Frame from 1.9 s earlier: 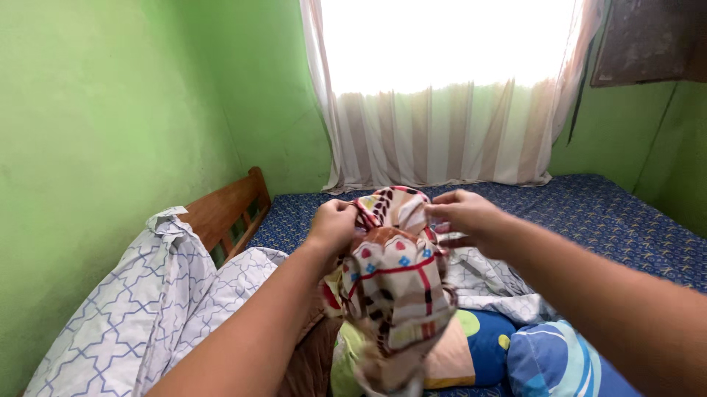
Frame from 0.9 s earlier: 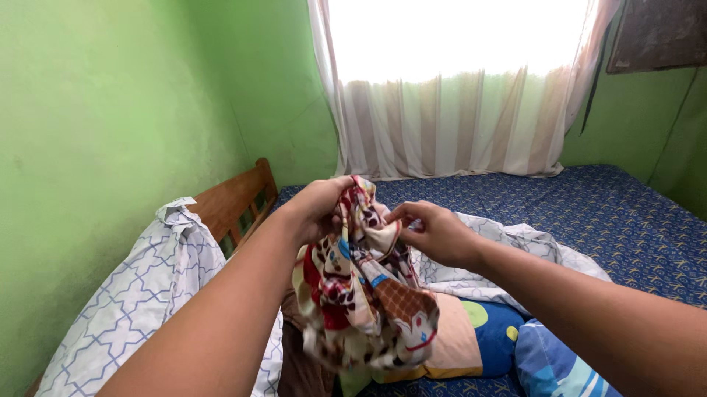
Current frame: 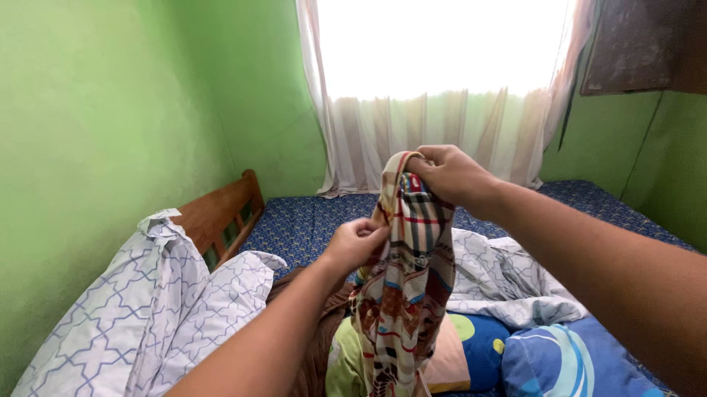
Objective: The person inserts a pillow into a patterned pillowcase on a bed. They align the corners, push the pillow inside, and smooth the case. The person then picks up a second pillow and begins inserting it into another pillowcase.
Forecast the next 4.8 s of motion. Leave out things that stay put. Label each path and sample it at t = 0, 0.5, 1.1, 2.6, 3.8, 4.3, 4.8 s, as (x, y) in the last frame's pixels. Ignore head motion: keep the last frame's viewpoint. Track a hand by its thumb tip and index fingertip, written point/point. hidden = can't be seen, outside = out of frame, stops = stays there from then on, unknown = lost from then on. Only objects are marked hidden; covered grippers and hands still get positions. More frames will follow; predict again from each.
beige plaid pillowcase: (403, 276) (423, 291) (394, 291) (389, 283) (406, 284) (386, 241) (417, 287)
left hand: (389, 227)/(385, 232) (380, 186)/(385, 190) (346, 182)/(347, 183) (276, 214)/(277, 217) (415, 188)/(408, 201) (373, 111)/(380, 126) (377, 231)/(334, 191)
right hand: (405, 163)/(403, 168) (418, 206)/(423, 210) (435, 209)/(438, 206) (462, 182)/(462, 189) (414, 165)/(415, 173) (418, 254)/(413, 262) (420, 202)/(415, 213)

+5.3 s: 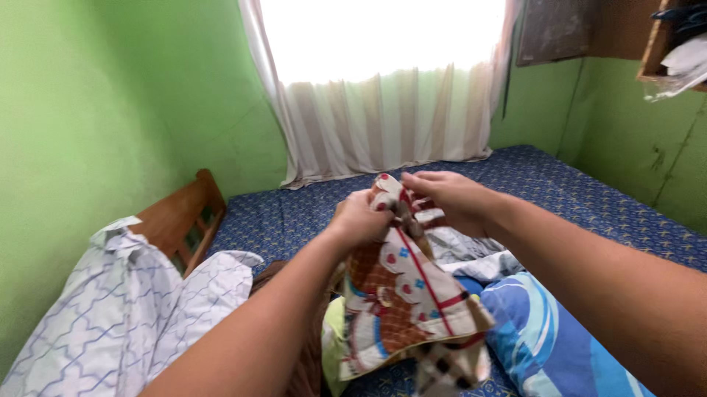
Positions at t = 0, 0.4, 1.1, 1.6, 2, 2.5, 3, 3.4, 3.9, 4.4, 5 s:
beige plaid pillowcase: (407, 292) (402, 266) (421, 302) (426, 293) (427, 282) (431, 279) (422, 266) (394, 279) (418, 267) (414, 251) (414, 256)
left hand: (389, 213)/(388, 205) (377, 170)/(383, 162) (373, 242)/(359, 225) (379, 212)/(391, 225) (399, 207)/(382, 224) (411, 221)/(410, 237) (362, 198)/(367, 209) (389, 189)/(391, 201) (390, 216)/(390, 215) (338, 238)/(335, 231) (315, 206)/(312, 206)
right hand: (404, 179)/(398, 195) (448, 284)/(451, 272) (438, 201)/(421, 216) (425, 202)/(410, 219) (431, 178)/(407, 198) (441, 171)/(409, 193) (446, 176)/(420, 194) (429, 212)/(436, 197) (417, 161)/(421, 169) (451, 124)/(454, 131) (478, 147)/(483, 152)

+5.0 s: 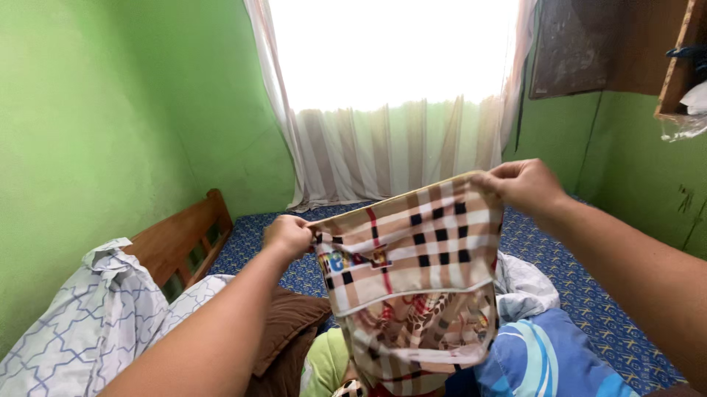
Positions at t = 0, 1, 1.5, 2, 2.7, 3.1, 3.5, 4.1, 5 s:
beige plaid pillowcase: (409, 287) (391, 294) (394, 324) (379, 303) (398, 328) (422, 341) (411, 346) (375, 339) (409, 343)
left hand: (314, 229)/(312, 229) (284, 209)/(277, 218) (407, 258)/(389, 234) (403, 187)/(398, 208) (343, 232)/(328, 231) (401, 299)/(409, 279) (403, 284)/(394, 272) (394, 257)/(388, 254) (363, 293)/(354, 269)
right hand: (477, 181)/(483, 186) (502, 186)/(504, 196) (385, 198)/(384, 204) (415, 264)/(394, 241) (424, 254)/(414, 269) (408, 239)/(398, 260) (414, 266)/(419, 278) (398, 265)/(396, 264) (403, 286)/(405, 290)

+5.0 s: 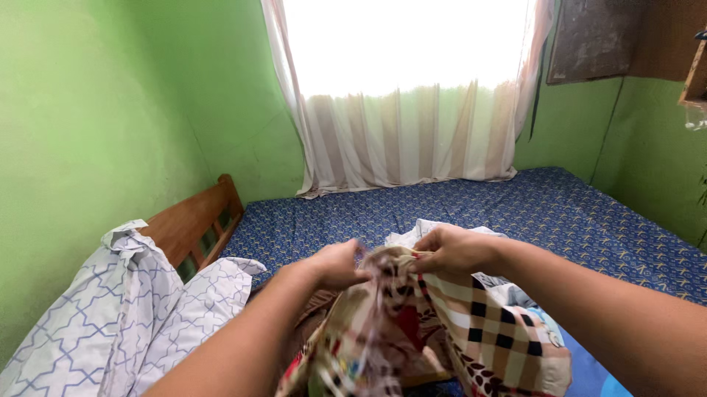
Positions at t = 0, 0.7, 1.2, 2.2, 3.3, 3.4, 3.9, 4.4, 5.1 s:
beige plaid pillowcase: (414, 325) (394, 314) (400, 313) (367, 257) (397, 312) (394, 314) (389, 338) (391, 339) (364, 323)
left hand: (369, 277)/(360, 253) (334, 243)/(350, 237) (394, 241)/(397, 229) (298, 147)/(305, 142) (317, 263)/(321, 253) (318, 277)/(330, 264) (320, 319)/(312, 300) outside (397, 378)/(377, 357)
right hand: (409, 270)/(411, 274) (427, 267)/(436, 269) (395, 227)/(400, 227) (452, 227)/(445, 227) (434, 236)/(435, 236) (422, 240)/(427, 239) (424, 268)/(428, 274) (444, 347)/(454, 353) (423, 281)/(417, 286)

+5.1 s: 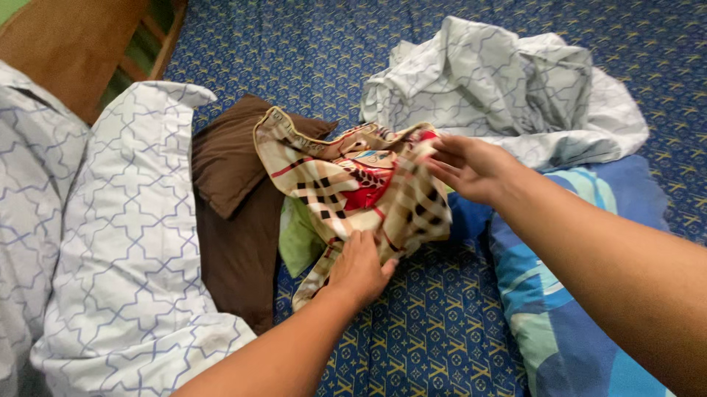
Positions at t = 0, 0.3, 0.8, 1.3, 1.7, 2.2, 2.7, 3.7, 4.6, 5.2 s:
beige plaid pillowcase: (359, 193) (354, 174) (402, 175) (414, 179) (415, 185) (409, 193) (403, 208) (405, 190) (410, 200) (421, 202)
blue swirl-patterned pillow: (574, 292) (574, 292) (574, 292) (574, 292) (596, 285) (602, 282) (600, 306) (614, 307) (599, 291) (646, 285)
left hand: (395, 262)/(372, 236) (414, 205)/(369, 166) (396, 139)/(383, 147) (422, 166)/(409, 143) (416, 153)/(404, 140) (402, 168)/(397, 168) (369, 177)/(368, 161) (409, 109)/(389, 116) (400, 136)/(387, 149) (410, 126)/(390, 126)
right hand: (449, 138)/(438, 144) (429, 68)/(402, 90) (489, 91)/(473, 101) (622, 209)/(657, 213) (610, 232)/(652, 248) (650, 218)/(651, 220) (605, 217)/(666, 210) (629, 223)/(663, 214) (635, 206)/(665, 220) outside/(701, 201)

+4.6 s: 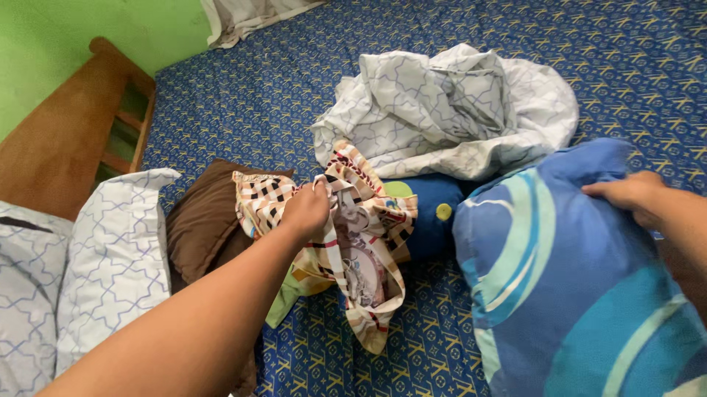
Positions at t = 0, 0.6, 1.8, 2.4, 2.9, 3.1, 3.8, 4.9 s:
beige plaid pillowcase: (348, 237) (352, 240) (227, 298) (337, 179) (308, 112) (315, 116) (309, 213) (138, 96)
blue swirl-patterned pillow: (574, 281) (578, 286) (357, 356) (377, 371) (371, 311) (383, 308) (383, 324) (312, 318)
left hand: (320, 181)/(318, 193) (319, 174)/(306, 175) (313, 152)/(302, 150) (310, 225)/(318, 182) (206, 194)/(200, 176) (221, 199)/(214, 186) (297, 294)/(284, 273) (138, 192)/(116, 172)
right hand: (583, 188)/(621, 195) (616, 185)/(607, 187) (324, 254)/(337, 193) (345, 212)/(383, 174) (414, 133)/(402, 141) (429, 137)/(412, 134) (433, 298)/(456, 297) (351, 286)/(359, 228)

